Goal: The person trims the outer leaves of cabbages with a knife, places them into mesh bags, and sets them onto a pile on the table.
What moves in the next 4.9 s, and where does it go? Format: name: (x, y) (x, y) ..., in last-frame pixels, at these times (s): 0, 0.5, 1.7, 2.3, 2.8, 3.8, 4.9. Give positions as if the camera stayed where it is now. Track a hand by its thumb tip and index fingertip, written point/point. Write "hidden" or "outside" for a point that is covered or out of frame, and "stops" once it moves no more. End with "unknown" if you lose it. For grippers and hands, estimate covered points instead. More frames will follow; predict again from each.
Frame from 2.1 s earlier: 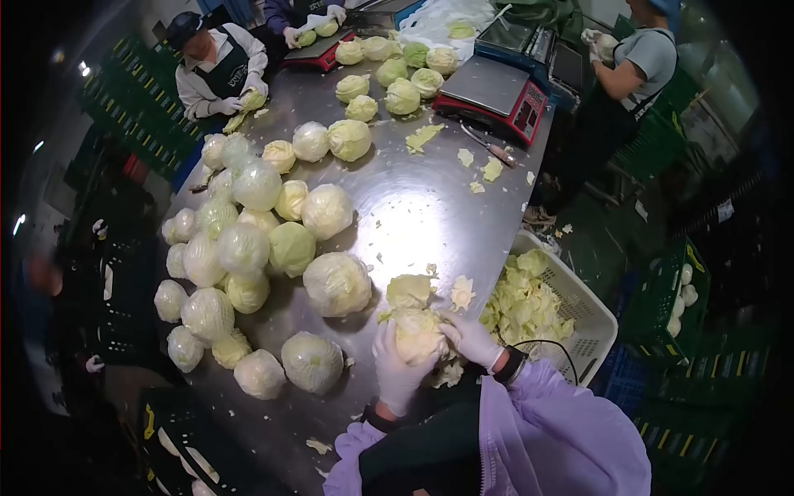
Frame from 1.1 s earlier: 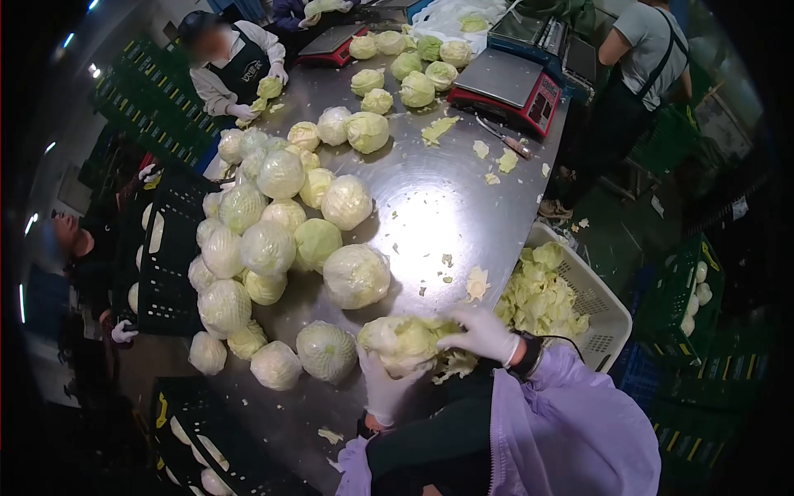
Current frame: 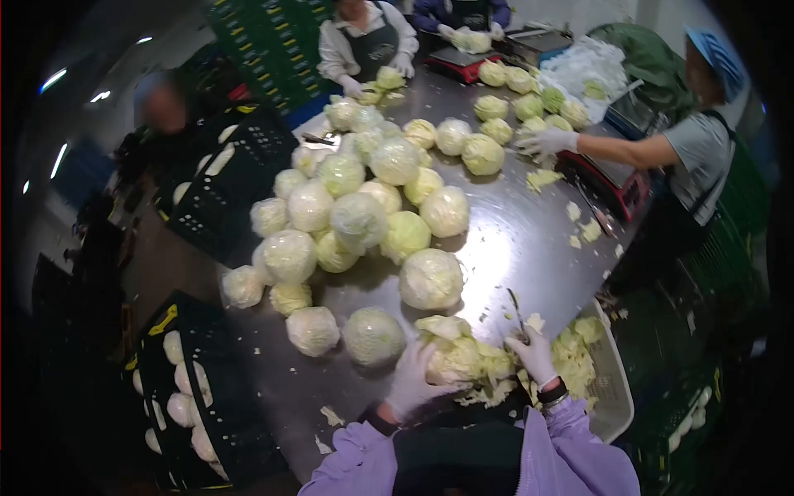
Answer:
curved knife with wooden handle: (517, 316) (500, 315) hidden (553, 321) (530, 311) hidden (505, 342)
pale cabbage with loose leaves: (453, 357) (451, 369) (464, 353) (461, 360) (473, 370) (468, 377) (477, 340)
left hand: (458, 387)/(435, 342) (453, 402)/(438, 358) (429, 344)/(455, 334) (449, 367)/(441, 338) (464, 382)/(464, 347) (458, 396)/(466, 365) (453, 334)/(469, 320)
right hand: (508, 341)/(515, 335) (491, 328)/(501, 324) (478, 381)/(486, 349) (546, 337)/(560, 323) (518, 332)/(521, 335) (487, 378)/(497, 347) (511, 346)/(490, 334)

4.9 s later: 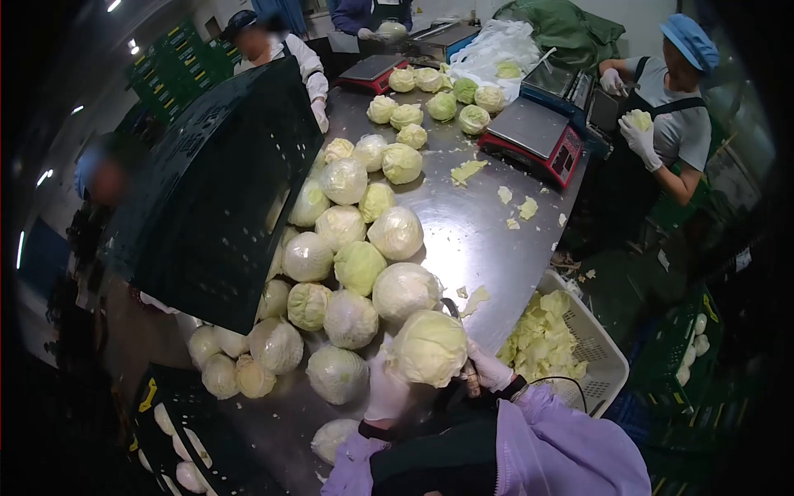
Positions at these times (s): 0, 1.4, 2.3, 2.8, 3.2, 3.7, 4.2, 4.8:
curved knife with wooden handle: (462, 341) (456, 345) (477, 307) (467, 329) (459, 347) (471, 344) (535, 318) (502, 306)
pale cabbage with loose leaves: (429, 347) (451, 344) (452, 351) (446, 355) (441, 360) (418, 357) (412, 358) (481, 258)
left hand: (398, 349)/(413, 331) (457, 365)/(429, 332) (446, 377)/(427, 334) (440, 390)/(409, 357) (436, 393)/(406, 360) (425, 388)/(381, 354) (366, 368)/(399, 348) (374, 382)/(374, 364)
right hand: (467, 344)/(446, 337) (468, 357)/(466, 332) (487, 317)/(480, 307) (456, 367)/(467, 337) (452, 371)/(461, 343) (455, 368)/(451, 364) (520, 344)/(526, 319) (516, 268)/(495, 272)

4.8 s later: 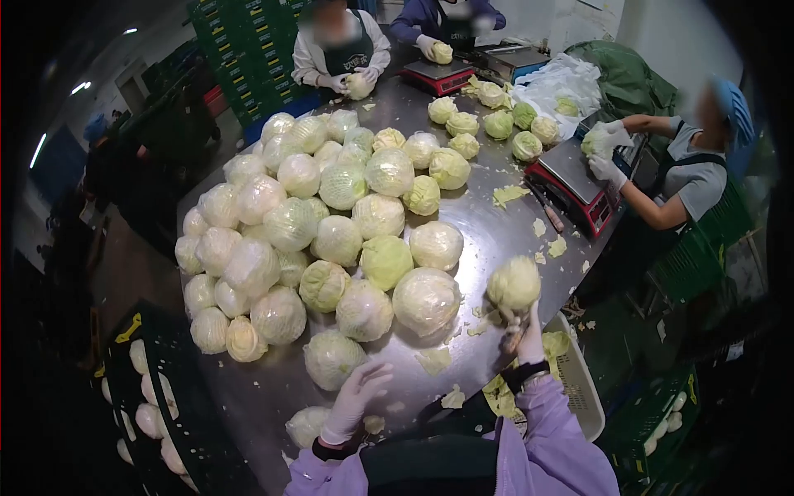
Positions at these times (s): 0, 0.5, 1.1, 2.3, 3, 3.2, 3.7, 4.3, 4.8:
curved knife with wooden handle: (514, 335) (460, 289) (429, 340) (453, 291) (483, 248) (474, 245) (521, 281) (524, 359) (481, 373)
pale cabbage with loose leaves: (514, 285) (496, 138) stops
large plastic-wrapped cabbage: (426, 300) (427, 302) (294, 356) (269, 398) stops
light green cabbage: (386, 262) (386, 262) (386, 262) (419, 292) (452, 319) (452, 319) (452, 319) (452, 319) (428, 248)
yellow-green leafy cabbage: (324, 285) (324, 285) (324, 285) (327, 285) (334, 287) (319, 278) (387, 364) (432, 382) (439, 376)
white plastic-wrapped cabbage: (435, 246) (435, 246) (435, 246) (435, 246) (455, 244) (439, 249) (368, 274) stops
left hand: (380, 380)/(380, 362) (399, 325)/(403, 323) (242, 382)/(267, 352) (338, 291)/(314, 273) (333, 282)/(316, 272) (304, 275)/(310, 272) (360, 365)/(374, 342) (440, 406)/(415, 361) (451, 402)/(422, 357)
right hand: (537, 303)/(515, 300) (445, 293)/(446, 279) (417, 355)/(412, 337) (430, 289)/(443, 260) (470, 242)/(472, 238) (462, 243)/(464, 228) (506, 279)/(503, 274) (510, 370)/(514, 357) (470, 381)/(467, 378)

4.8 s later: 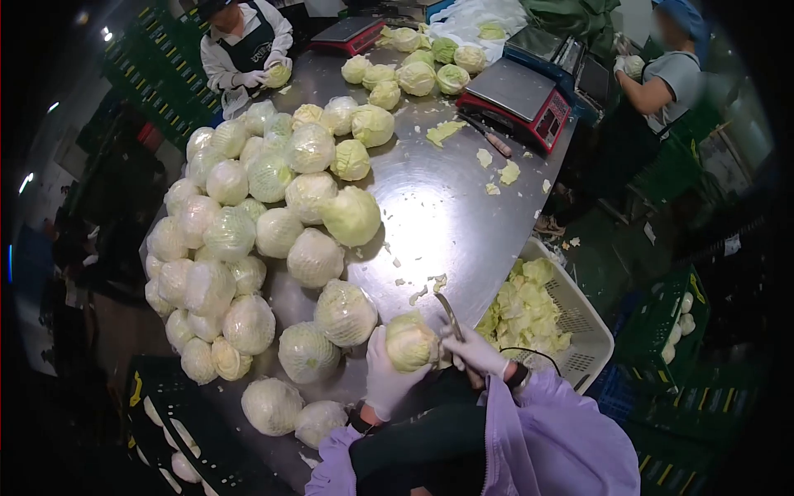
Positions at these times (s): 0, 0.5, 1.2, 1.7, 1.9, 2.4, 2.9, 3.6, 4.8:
curved knife with wooden handle: (455, 329) (435, 333) (441, 317) (444, 308) (449, 304) (438, 322) (506, 298) (479, 304) (471, 313)
light green cabbage: (351, 216) (389, 174) stops
yellow-green leafy cabbage: (411, 342) (415, 333) (414, 338) (430, 333) (430, 335) (416, 342) (407, 339) (435, 328) (439, 339)
left hand: (429, 367)/(384, 328) (430, 353)/(389, 315) (421, 362)/(384, 319) (440, 358)/(404, 314) (435, 364)/(403, 318) (421, 369)/(382, 329) (378, 356)/(385, 325) (432, 362)/(415, 315) (444, 378)/(398, 314)
right hand: (444, 340)/(443, 337) (445, 355)/(448, 349) (444, 341)/(437, 325) (451, 326)/(451, 305) (450, 316)/(449, 299) (434, 343)/(444, 310) (493, 322)/(490, 315) (466, 329)/(461, 301) (467, 336)/(455, 307)

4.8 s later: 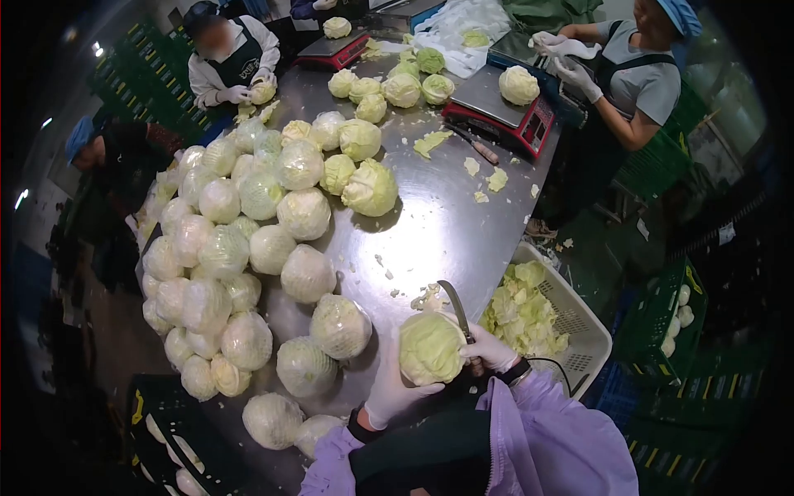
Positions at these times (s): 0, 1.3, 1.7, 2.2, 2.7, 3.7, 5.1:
curved knife with wooden handle: (463, 321) (427, 320) (439, 306) (450, 310) (450, 316) (475, 315) (511, 310)
yellow-green leafy cabbage: (432, 348) (414, 327) (424, 332) (416, 334) (407, 338) (415, 341) (381, 349)
left hand: (439, 386)/(391, 325) (425, 334)/(394, 311) (432, 339)/(399, 310) (424, 348)/(392, 328) (404, 343)/(385, 329) (424, 364)/(384, 323) (375, 367)/(387, 337)
right hand: (460, 344)/(447, 316) (438, 329)/(436, 308) (448, 316)/(447, 305) (447, 331)/(457, 298) (444, 331)/(442, 319) (463, 337)/(460, 323) (498, 329)/(502, 321)

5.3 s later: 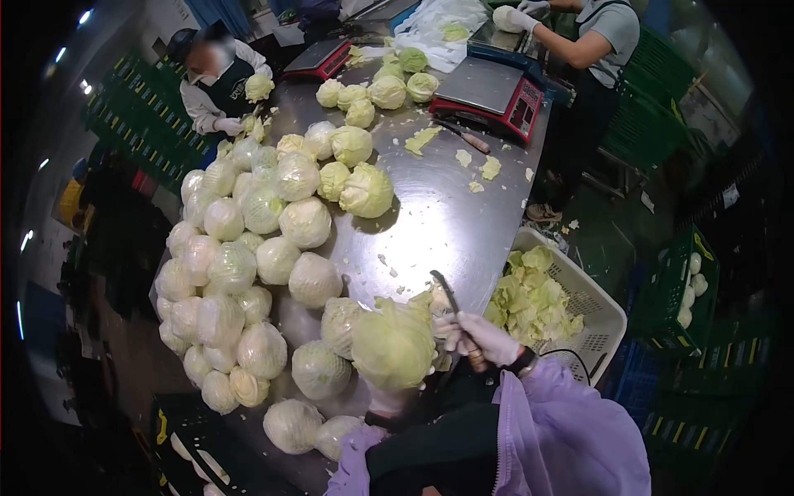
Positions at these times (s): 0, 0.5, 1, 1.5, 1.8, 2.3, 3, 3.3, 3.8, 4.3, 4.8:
curved knife with wooden handle: (455, 312) (518, 295) (582, 285) (465, 310) (477, 278) (363, 157) (413, 224) (397, 267) (455, 286) (432, 309) (432, 303)
light green cabbage: (366, 191) (366, 191) (366, 191) (366, 191) (366, 191) (363, 195) (397, 244) (384, 294) (402, 314) (407, 307) (408, 308)
yellow-green leafy cabbage: (393, 347) (384, 353) (388, 335) (435, 316) (464, 240) (385, 112) stops
left hand: (404, 356)/(405, 336) (421, 359)/(404, 334) (422, 351)/(409, 327) (407, 340)/(412, 317) (407, 332)/(399, 313) (389, 326)/(356, 309) (377, 311)/(354, 296) (368, 297)/(341, 285) (412, 332)/(370, 301) (422, 321)/(381, 290) (423, 319)/(380, 289)
right hand: (456, 317)/(440, 324) (511, 321)/(491, 297) (570, 288)/(564, 284) (469, 312)/(448, 312) (492, 234)/(461, 244) (356, 170)/(365, 159) (397, 252)/(405, 218) (390, 296)/(390, 266) (460, 311)/(457, 292) (440, 324)/(443, 313) (439, 316)/(442, 312)

